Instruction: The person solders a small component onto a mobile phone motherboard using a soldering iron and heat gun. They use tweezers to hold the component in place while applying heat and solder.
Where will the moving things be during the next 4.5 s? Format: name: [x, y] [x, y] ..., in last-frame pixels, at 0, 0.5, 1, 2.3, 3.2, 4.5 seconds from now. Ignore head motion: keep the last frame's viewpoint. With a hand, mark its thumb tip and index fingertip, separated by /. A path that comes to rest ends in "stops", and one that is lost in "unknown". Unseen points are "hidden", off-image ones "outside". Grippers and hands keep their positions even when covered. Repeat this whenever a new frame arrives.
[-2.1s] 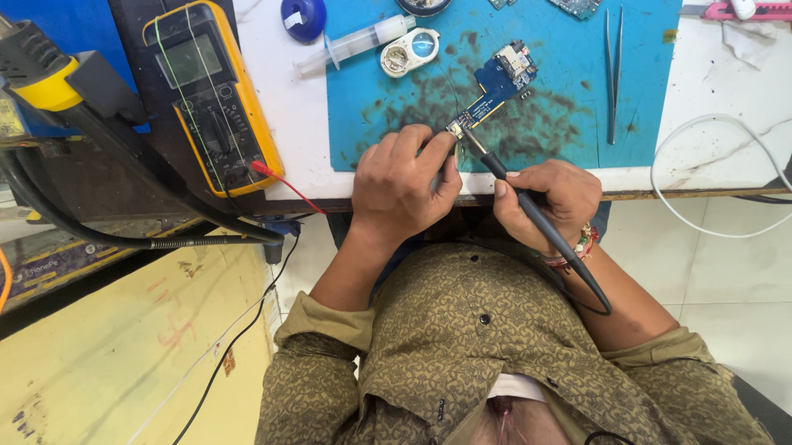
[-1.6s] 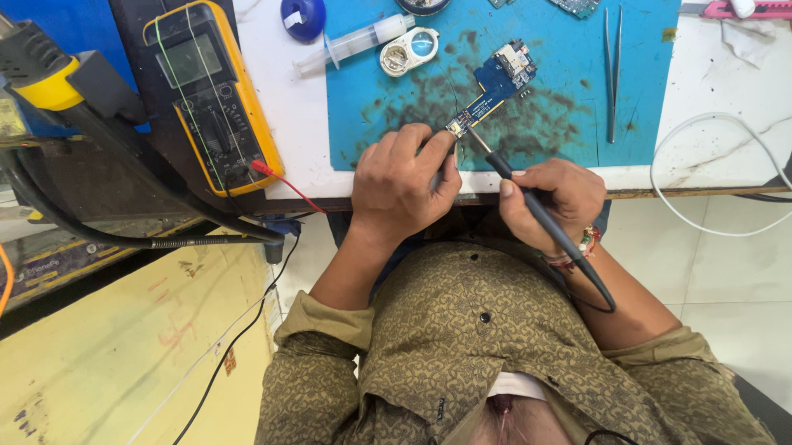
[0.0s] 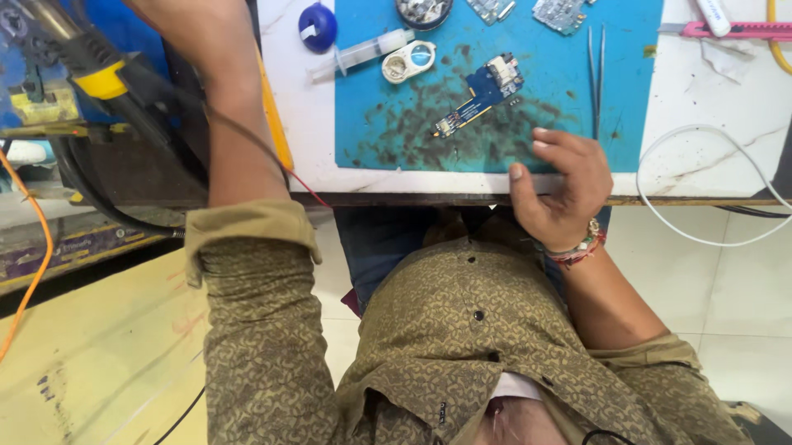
metal tweezers: [596, 84] [596, 84] [596, 84] [604, 95] [569, 146] [561, 147]
right hand: [518, 162]/[541, 149] [514, 164]/[531, 157] [552, 154]/[572, 138] [616, 134]/[618, 131] [555, 133]/[562, 126] [548, 135]/[552, 130]

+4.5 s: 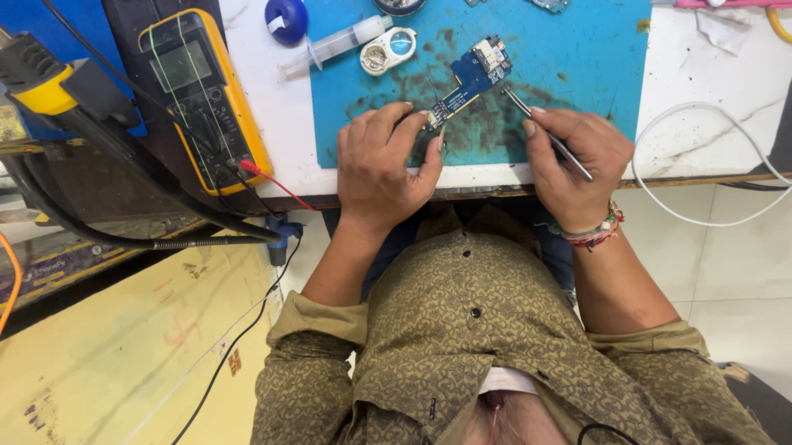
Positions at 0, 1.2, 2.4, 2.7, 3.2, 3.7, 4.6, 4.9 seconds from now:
blue phone motherboard: [473, 82] [472, 83] [462, 98] [468, 101] [436, 117] stops
tiny dark electronic component: [507, 87] [505, 92] [502, 89] [502, 89] [502, 89] [505, 86] [490, 97] [493, 97]
left hand: [436, 141]/[424, 116] [437, 142]/[422, 113] [429, 124]/[460, 65] [458, 132]/[493, 74] [443, 140]/[430, 88] [440, 140]/[421, 95] [435, 140]/[420, 89] [434, 141]/[422, 88]
right hand: [534, 122]/[538, 116] [539, 120]/[544, 114] [544, 119]/[556, 112] [528, 132]/[536, 127] [530, 126]/[542, 117] [525, 126]/[540, 119] stops

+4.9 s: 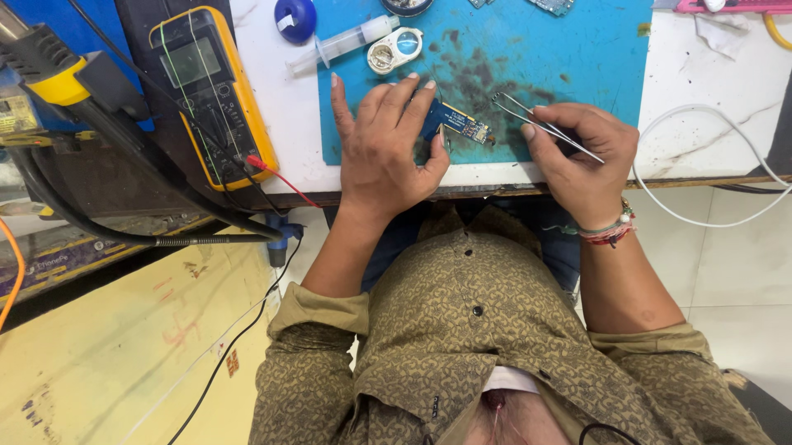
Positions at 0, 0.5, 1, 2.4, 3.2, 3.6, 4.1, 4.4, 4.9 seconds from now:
metal tweezers: [551, 130] [557, 133] [560, 138] [362, 161] [575, 94] [560, 107] stops
black and yellow heat gun: [74, 98] [74, 98] [68, 118] [401, 151] [380, 23] stops
left hand: [439, 137]/[428, 85] [439, 140]/[419, 91] [147, 187]/[136, 185] [375, 240]/[335, 170] outside outside outside stops
right hand: [531, 128]/[540, 113] [541, 126]/[553, 120] [548, 129]/[559, 123] [377, 200]/[363, 180] [549, 95]/[560, 80] [535, 103]/[548, 91] stops

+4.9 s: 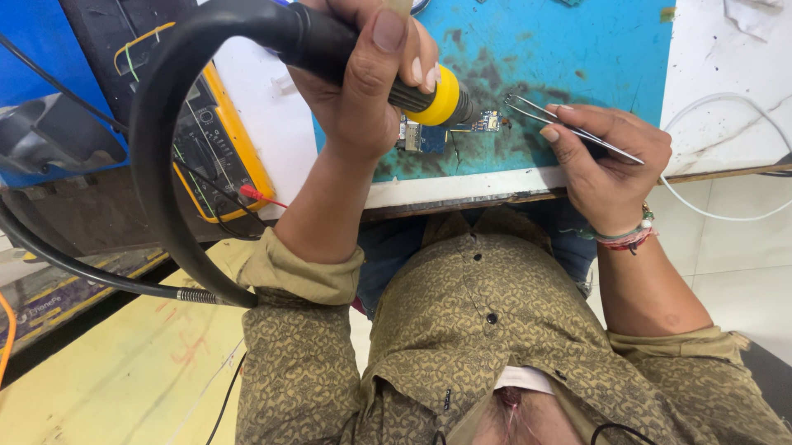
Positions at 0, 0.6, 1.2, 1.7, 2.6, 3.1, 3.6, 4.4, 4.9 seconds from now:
tiny dark electronic component: [510, 98] [508, 101] [504, 103] [498, 105] [498, 109] [496, 110] [498, 110] [498, 111] [492, 118]
left hand: [387, 24]/[390, 43] [390, 26]/[389, 41] [395, 31]/[389, 38] [393, 31]/[387, 37] [394, 35]/[388, 40] stops

